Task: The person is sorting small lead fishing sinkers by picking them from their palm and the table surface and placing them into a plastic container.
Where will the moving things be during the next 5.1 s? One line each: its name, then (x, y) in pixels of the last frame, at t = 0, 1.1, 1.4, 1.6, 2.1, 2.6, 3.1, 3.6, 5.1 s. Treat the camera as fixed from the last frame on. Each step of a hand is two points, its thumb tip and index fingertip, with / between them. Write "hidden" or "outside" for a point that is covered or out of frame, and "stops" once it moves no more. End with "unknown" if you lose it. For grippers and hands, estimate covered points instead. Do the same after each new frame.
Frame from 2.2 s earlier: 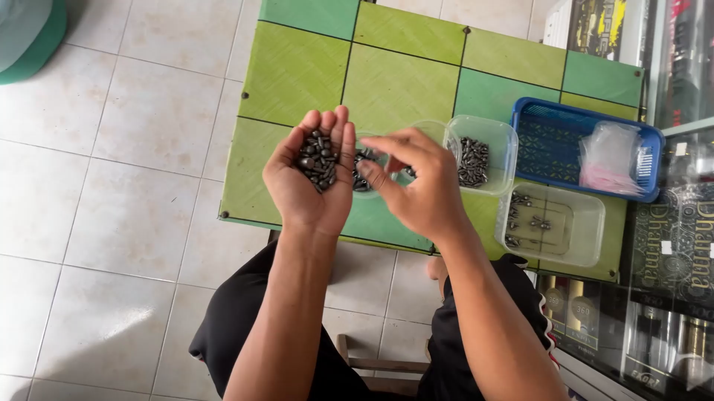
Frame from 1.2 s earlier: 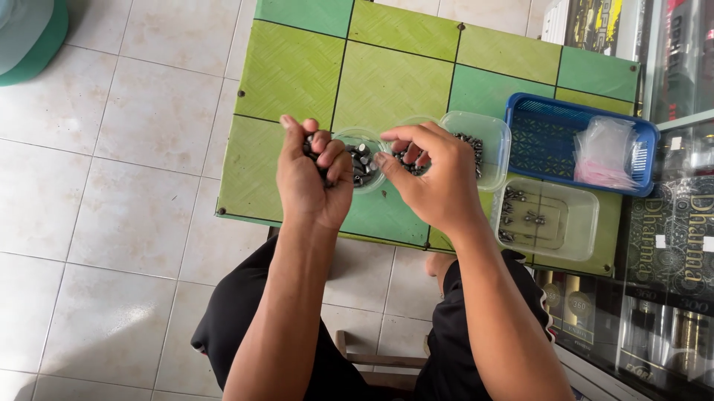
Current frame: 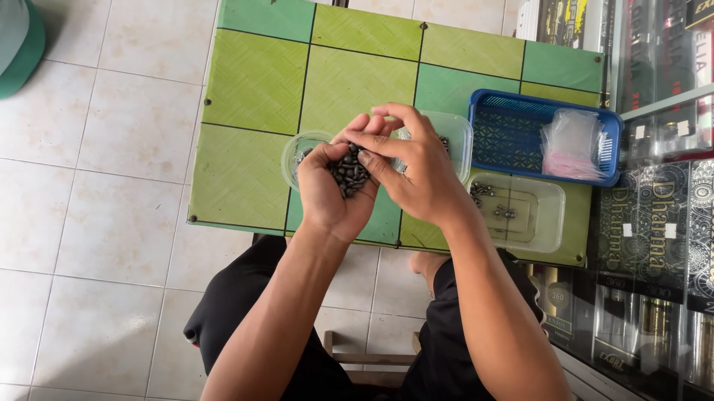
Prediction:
handful of small lead sinkers: (349, 172) (332, 162) (346, 174) (350, 167) (336, 157) (327, 163) (349, 155) (365, 163) (399, 164)
left hand: (345, 150)/(364, 117) (323, 142)/(343, 107) (341, 147)/(365, 119) (332, 139)/(361, 115) (311, 131)/(338, 119) (302, 124)/(321, 142) (331, 126)/(356, 110) (362, 141)/(379, 116) (380, 129)/(416, 118)
right hand: (365, 151)/(351, 134) (378, 153)/(380, 123) (350, 158)/(350, 149) (369, 148)/(374, 137) (350, 185)/(355, 167) (406, 153)/(409, 139) (367, 168)/(366, 138) (385, 160)/(382, 157) (431, 180)/(426, 152)

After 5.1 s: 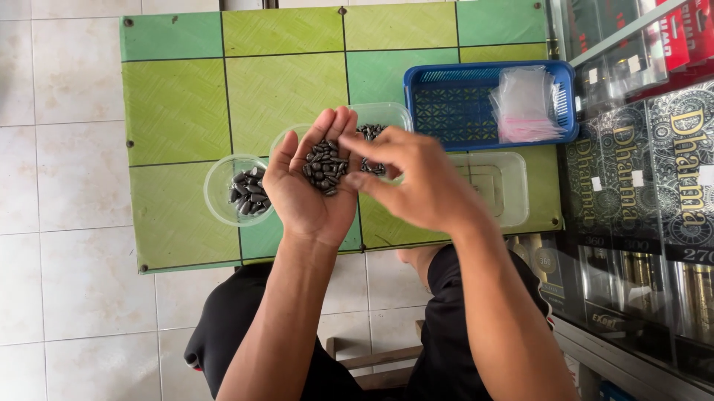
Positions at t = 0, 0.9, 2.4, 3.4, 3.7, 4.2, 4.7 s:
handful of small lead sinkers: (324, 166) (325, 162) (305, 166) (315, 163) (319, 164) (315, 170) (309, 169)
left hand: (292, 134)/(330, 113) (294, 130)/(328, 108) (276, 136)/(311, 108) (284, 133)/(319, 108) (290, 137)/(323, 115) (292, 141)/(317, 129) (280, 138)/(307, 124)
right hand: (350, 179)/(341, 149) (351, 165)/(344, 135) (355, 159)/(352, 148) (386, 143)/(385, 146) (328, 185)/(332, 166) (325, 171)/(328, 176) (380, 135)/(377, 141)

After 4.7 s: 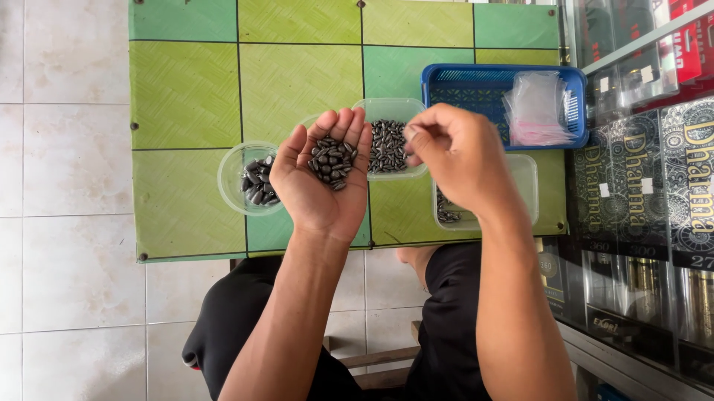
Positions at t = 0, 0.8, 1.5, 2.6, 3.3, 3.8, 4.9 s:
handful of small lead sinkers: (331, 162) (335, 159) (294, 168) (274, 172) (274, 166) (276, 167) (284, 172)
left hand: (304, 128)/(333, 115) (322, 129)/(342, 106) (275, 140)/(299, 119) (257, 150)/(279, 124) (247, 142)/(271, 117) (248, 144)/(282, 119) (249, 143)/(289, 115)
right hand: (407, 130)/(402, 137) (407, 131)/(403, 127) (312, 161)/(299, 152) (274, 176)/(266, 167) (315, 125)/(312, 123) (277, 179)/(270, 173) (286, 158)/(282, 152)

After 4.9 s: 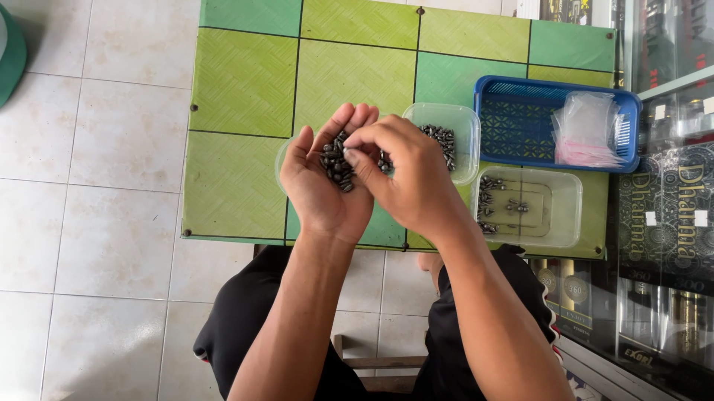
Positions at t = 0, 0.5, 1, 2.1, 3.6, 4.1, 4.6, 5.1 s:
handful of small lead sinkers: (337, 163) (329, 160) (313, 165) (380, 156) (375, 154) stops
left hand: (308, 131)/(349, 109) (295, 131)/(338, 110) (272, 135)/(305, 137) (366, 123)/(399, 105) (356, 115)/(393, 100) (341, 117)/(382, 98) stops
right hand: (349, 148)/(345, 142) (347, 174)/(336, 159) (392, 136)/(398, 123) (455, 128)/(457, 121) (424, 138)/(426, 134) (392, 171)/(384, 138) (396, 165)/(393, 162) (399, 179)/(384, 147)

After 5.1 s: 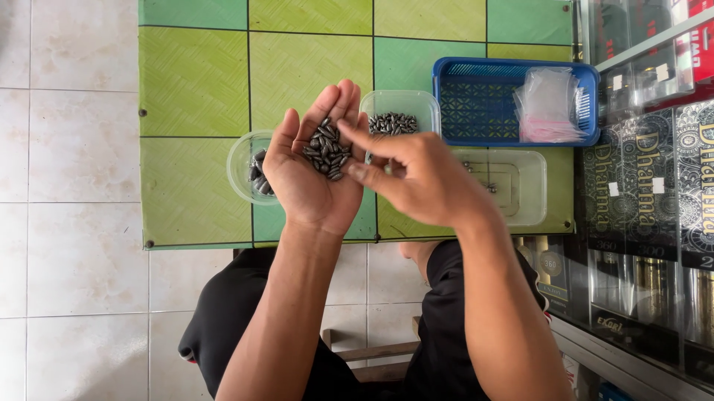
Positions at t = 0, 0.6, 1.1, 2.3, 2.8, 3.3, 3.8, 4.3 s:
handful of small lead sinkers: (326, 149) (327, 150) (328, 150) (340, 155) (340, 159) (344, 155) (342, 160) (345, 153)
left hand: (291, 112)/(335, 90) (295, 114)/(336, 92) (299, 112)/(339, 89) (339, 116)/(352, 89) (344, 146)/(344, 91) (342, 123)/(348, 85) (348, 142)/(352, 89) (343, 122)/(346, 78)
right hand: (353, 174)/(336, 142) (400, 135)/(407, 121) (345, 164)/(342, 150) (353, 149)/(345, 144) (404, 121)/(418, 97) (352, 157)/(347, 142) (360, 147)/(355, 136) (369, 157)/(350, 122)

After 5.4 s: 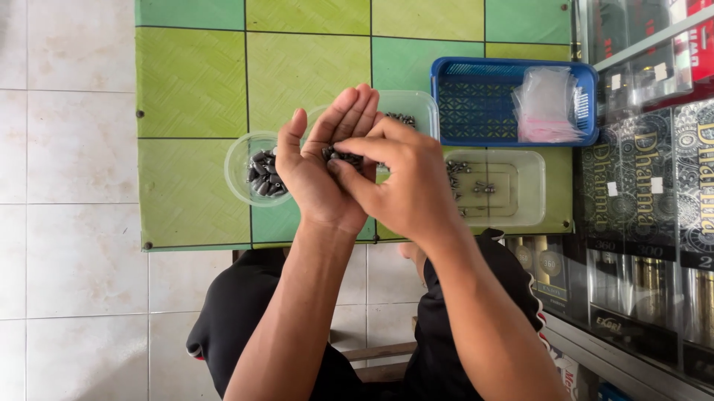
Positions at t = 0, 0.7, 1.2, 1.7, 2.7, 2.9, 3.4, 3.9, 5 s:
handful of small lead sinkers: (343, 159) (266, 163) (286, 167) (335, 163) (357, 157) (354, 153) (355, 155) (344, 157) (345, 153)
left hand: (303, 114)/(355, 95) (202, 125)/(259, 97) (247, 119)/(298, 103) (306, 116)/(353, 102) (362, 142)/(370, 95) (335, 123)/(367, 87) (360, 121)/(351, 83) (351, 144)/(342, 81) (338, 134)/(354, 83)
right hand: (335, 163)/(332, 146) (286, 194)/(274, 126) (302, 168)/(300, 159) (398, 137)/(401, 114) (429, 137)/(423, 114) (382, 169)/(367, 123) (399, 125)/(394, 124) (370, 147)/(359, 144) (377, 151)/(365, 144)

